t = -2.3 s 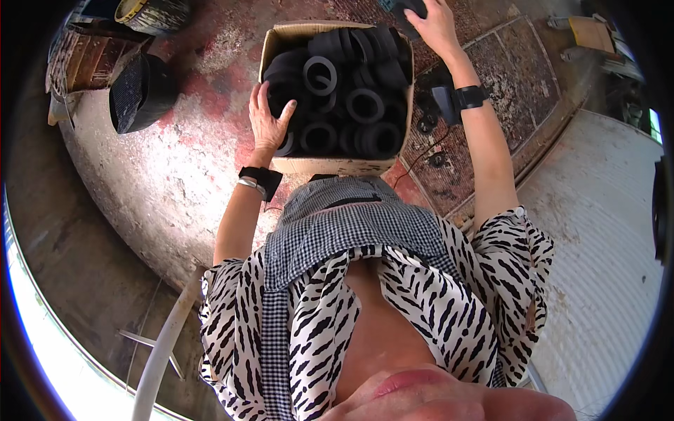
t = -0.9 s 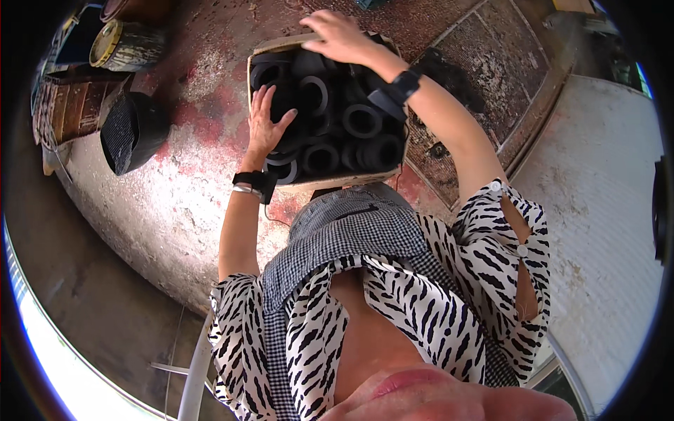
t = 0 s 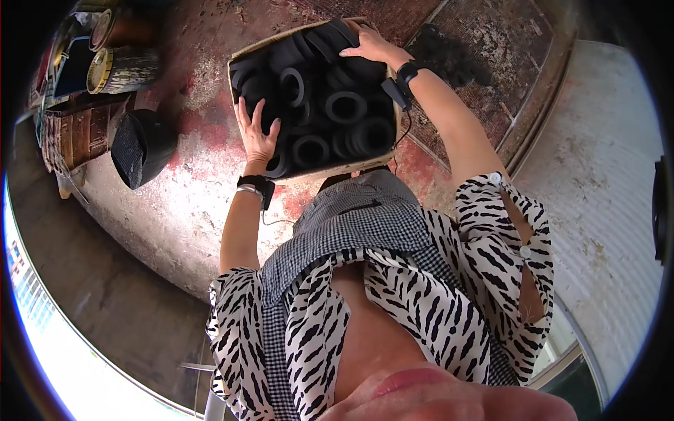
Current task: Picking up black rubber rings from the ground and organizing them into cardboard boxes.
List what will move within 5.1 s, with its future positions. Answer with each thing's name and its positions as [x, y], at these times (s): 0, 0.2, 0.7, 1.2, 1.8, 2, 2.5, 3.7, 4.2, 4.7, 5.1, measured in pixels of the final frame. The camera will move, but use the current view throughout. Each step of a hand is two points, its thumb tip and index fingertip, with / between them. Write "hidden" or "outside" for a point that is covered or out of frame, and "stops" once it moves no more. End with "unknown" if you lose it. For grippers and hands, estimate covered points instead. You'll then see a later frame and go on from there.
cardboard box full of black rubber rings: [315, 100] [315, 100] [315, 100] [315, 100] [311, 99] [312, 99] [248, 123] [431, 174] [486, 57] [400, 3] outside
left hand: [279, 120]/[264, 100] [287, 127]/[268, 108] [296, 133]/[278, 119] [290, 135]/[267, 113] [241, 137]/[240, 132] [236, 138]/[234, 134] [177, 180]/[177, 182] [305, 117]/[302, 111] [457, 25]/[454, 23] outside outside
right hand: [342, 54]/[343, 21] [339, 56]/[343, 21] [341, 34]/[339, 23] [338, 33]/[339, 19] [379, 92]/[387, 96] [373, 92]/[380, 97] [313, 90]/[319, 94] [486, 135]/[487, 134] [511, 88]/[511, 91] [439, 44]/[440, 47] [423, 44]/[425, 47]

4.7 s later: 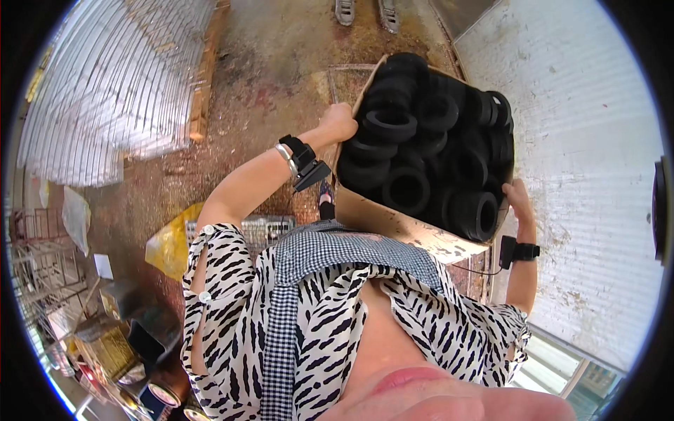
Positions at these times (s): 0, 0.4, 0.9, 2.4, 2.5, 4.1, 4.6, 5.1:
cardboard box full of black rubber rings: [424, 156] [457, 244] [341, 115] [238, 58] [281, 26] outside stops
worn cardboard box partly filled with rubber rings: hidden hidden [314, 22] [314, 22] [314, 22] outside stops
left hand: [348, 122]/[344, 119] [315, 178]/[310, 178] [291, 97]/[290, 94] [226, 65]/[225, 66] [268, 32]/[267, 33] outside outside outside
right hand: [504, 188]/[502, 189] [541, 251]/[538, 248] [449, 155]/[449, 157] [300, 60]/[302, 60] [342, 35]/[345, 35] [536, 54]/[537, 55] [531, 44]/[528, 47] [528, 36]/[526, 39]

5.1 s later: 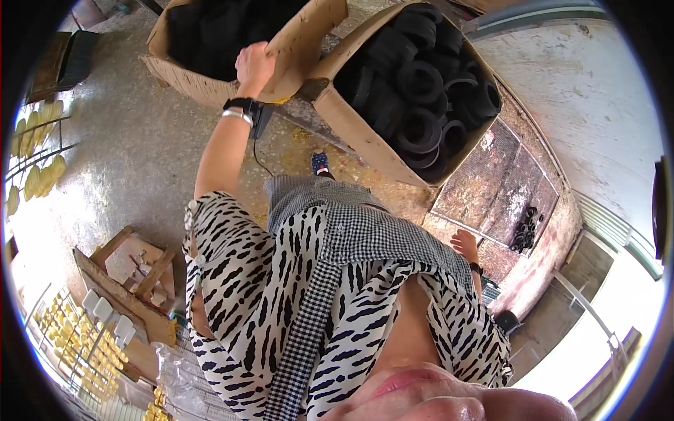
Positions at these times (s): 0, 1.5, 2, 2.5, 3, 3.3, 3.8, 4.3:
worn cardboard box partly filled with rubber rings: [240, 42] [164, 90] [164, 90] hidden hidden hidden hidden hidden
left hand: [274, 51]/[268, 52] [281, 62]/[269, 37] [272, 160]/[272, 152] [279, 144]/[279, 139] [292, 114]/[290, 111] [312, 94]/[309, 92] [362, 36]/[359, 34] [316, 79]/[314, 79]
right hand: [459, 232]/[456, 231] [426, 217]/[423, 218] [424, 234]/[422, 233] [425, 229]/[423, 228] [453, 188]/[450, 189] [457, 130]/[453, 130] [464, 133]/[461, 133] [486, 94]/[483, 97]

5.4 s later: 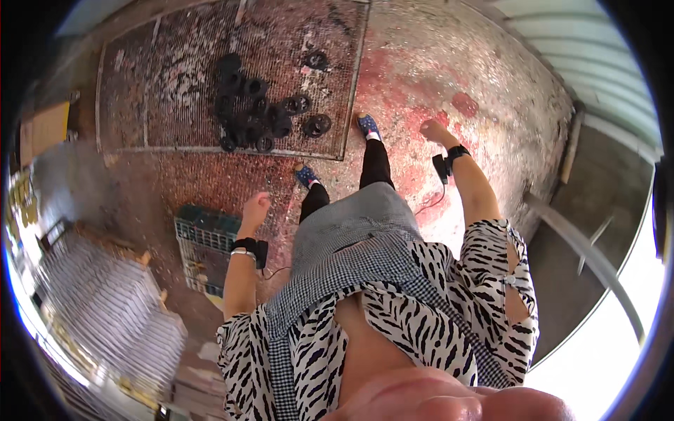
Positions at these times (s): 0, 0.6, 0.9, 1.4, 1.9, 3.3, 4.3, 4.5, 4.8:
stack of black rubber rings: [316, 125] [316, 125] [316, 125] [321, 148] [298, 163] [292, 158] [293, 161] [296, 162] [299, 161]
left hand: [270, 202]/[267, 194] [336, 218]/[330, 212] [344, 193]/[337, 177] [355, 169]/[355, 162] [318, 163]/[325, 160] [306, 156]/[276, 147] [303, 151]/[304, 146] [309, 158]/[303, 148] [294, 165]/[295, 147]
right hand: [418, 132]/[419, 131] [378, 85]/[377, 80] [369, 63]/[364, 53] [356, 92]/[346, 84] [345, 120]/[321, 120] [343, 107]/[324, 108] [318, 144]/[311, 150] [321, 143]/[312, 148] [330, 146]/[322, 146]

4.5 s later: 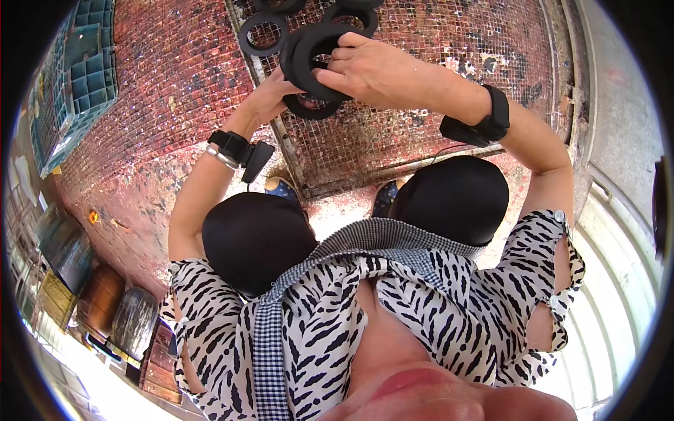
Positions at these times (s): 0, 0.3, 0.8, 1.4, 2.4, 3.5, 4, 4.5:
stack of black rubber rings: [318, 67] [325, 74] [308, 90] [305, 94] [302, 94] [305, 100] [315, 87] [294, 97]
bunch of black rubber rings: [351, 17] [351, 17] [351, 17] [349, 24] [399, 3] outside [485, 10] [450, 19]
left hand: [309, 78]/[316, 63] [290, 65]/[312, 53] [302, 86]/[315, 83] [293, 90]/[300, 84] [288, 93]/[295, 90] [291, 101]/[299, 99] [302, 85]/[310, 82] [287, 92]/[296, 87]
right hand: [346, 85]/[333, 76] [344, 97]/[338, 87] [320, 136]/[303, 111] [362, 8]/outside outside outside outside [419, 6]/outside

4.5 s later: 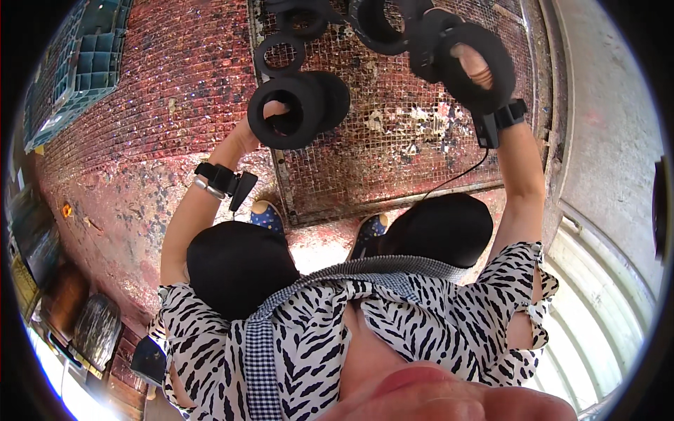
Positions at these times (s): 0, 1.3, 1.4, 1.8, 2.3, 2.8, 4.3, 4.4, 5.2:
stack of black rubber rings: [298, 108] [160, 211] [146, 182] [109, 143] [81, 98] hidden hidden hidden hidden
bunch of black rubber rings: [459, 59] [523, 108] [530, 91] [518, 68] outside hidden hidden hidden hidden
left hand: [284, 105]/[293, 102] [147, 222]/[154, 203] [136, 205]/[143, 185] [100, 154]/[110, 138] [69, 112]/[79, 102] unknown
right hand: [432, 42]/[418, 27] [522, 135]/[522, 94] [523, 121]/[525, 85] [512, 78]/[520, 55] outside unknown

